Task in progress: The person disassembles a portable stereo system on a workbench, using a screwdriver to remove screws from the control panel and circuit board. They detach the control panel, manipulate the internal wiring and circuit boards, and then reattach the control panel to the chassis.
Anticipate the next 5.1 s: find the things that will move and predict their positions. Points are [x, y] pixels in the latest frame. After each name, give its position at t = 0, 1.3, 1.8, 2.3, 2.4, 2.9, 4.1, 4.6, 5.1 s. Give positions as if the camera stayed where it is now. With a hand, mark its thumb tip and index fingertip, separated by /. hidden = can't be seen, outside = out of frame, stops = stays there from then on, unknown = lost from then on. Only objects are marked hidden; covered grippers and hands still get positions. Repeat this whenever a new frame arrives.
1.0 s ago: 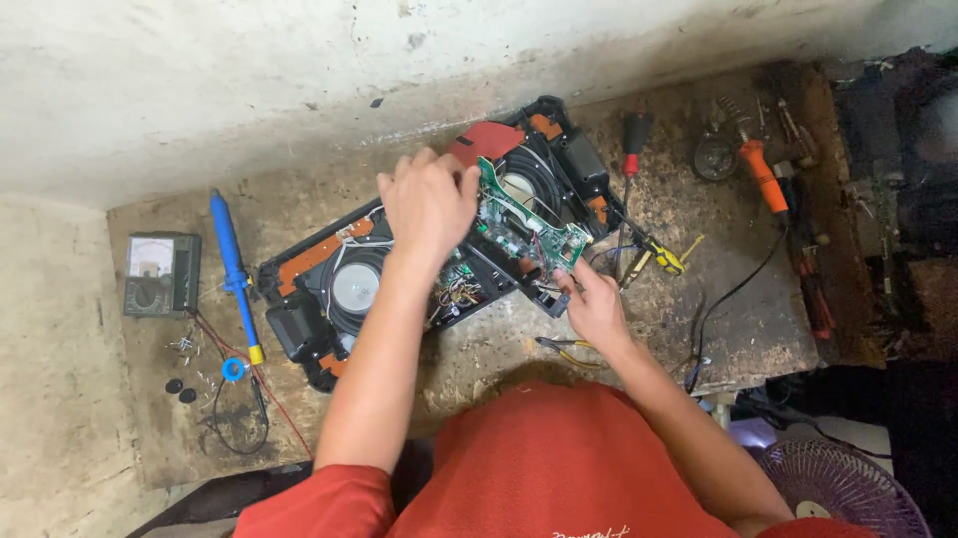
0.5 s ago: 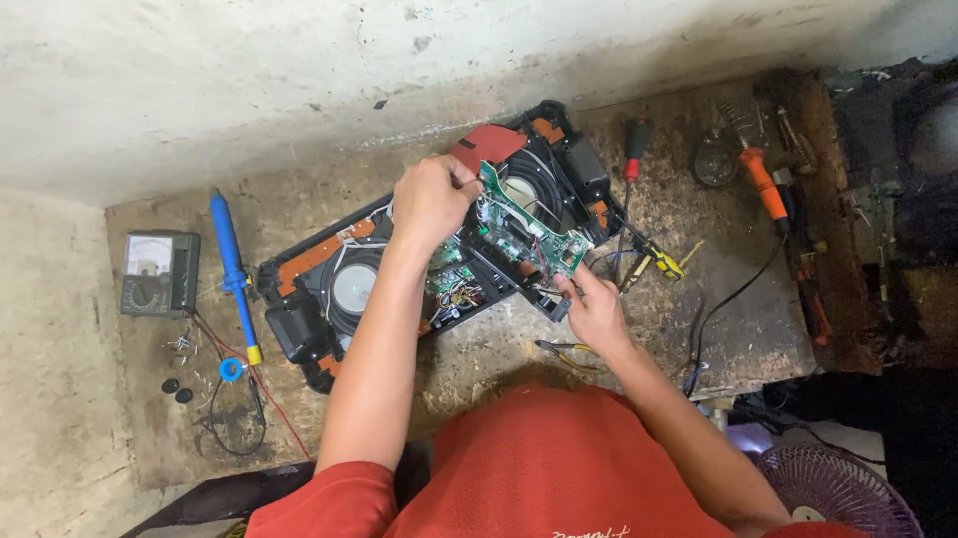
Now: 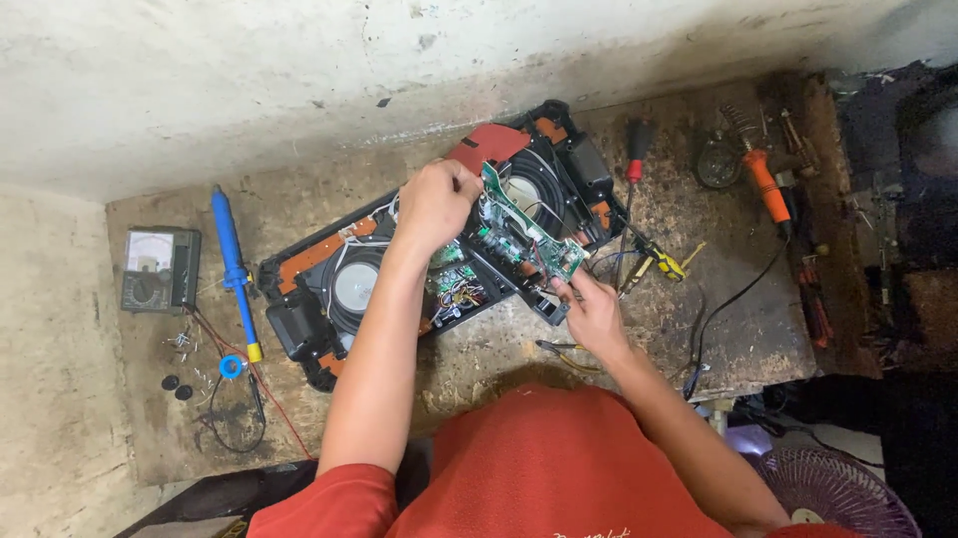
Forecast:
green circuit board: [528, 232] [490, 270] [551, 233] [566, 232] [557, 230] [585, 221] [583, 235] [588, 225] [592, 219]
black control panel: [510, 275] [462, 278] [519, 284] [530, 283] [510, 272] [531, 237] [538, 238] [539, 242] [536, 247]
left hand: [477, 184]/[475, 192] [435, 233]/[444, 223] [503, 187]/[504, 167] [523, 192]/[520, 171] [519, 188]/[514, 163] [556, 170]/[560, 158] [563, 174]/[566, 175] [560, 177]/[566, 174] [453, 211]/[451, 180]
right hand: [562, 289]/[557, 271] [538, 302]/[516, 282] [568, 286]/[569, 271] [571, 282]/[576, 270] [592, 281]/[594, 268] [592, 187]/[585, 173] [577, 181]/[589, 174] [575, 177]/[596, 187] [621, 183]/[627, 201]

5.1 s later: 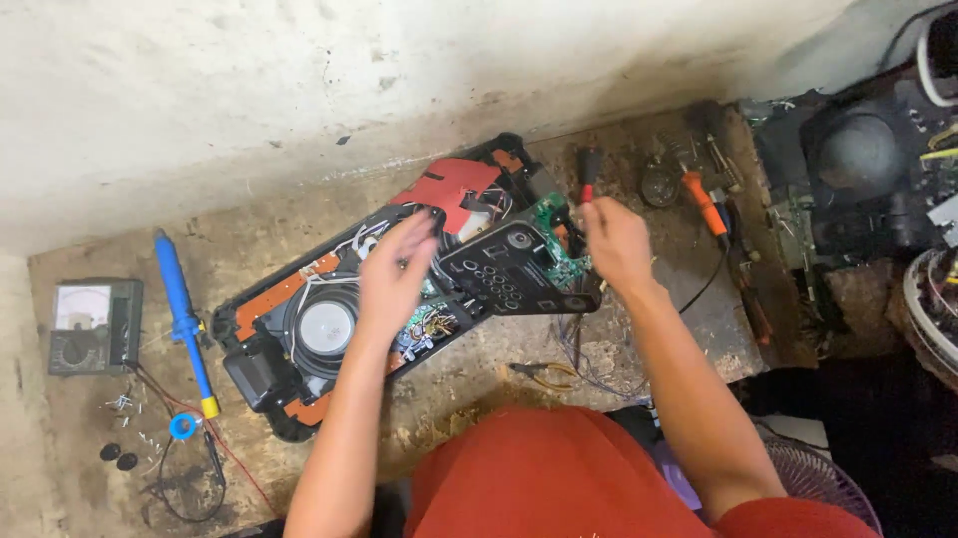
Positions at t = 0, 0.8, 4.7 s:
left hand: [429, 245]/[425, 214] [415, 389]/[408, 410] [410, 409]/[415, 418]
right hand: [584, 209]/[590, 225] [590, 359]/[605, 329] [586, 469]/[575, 450]

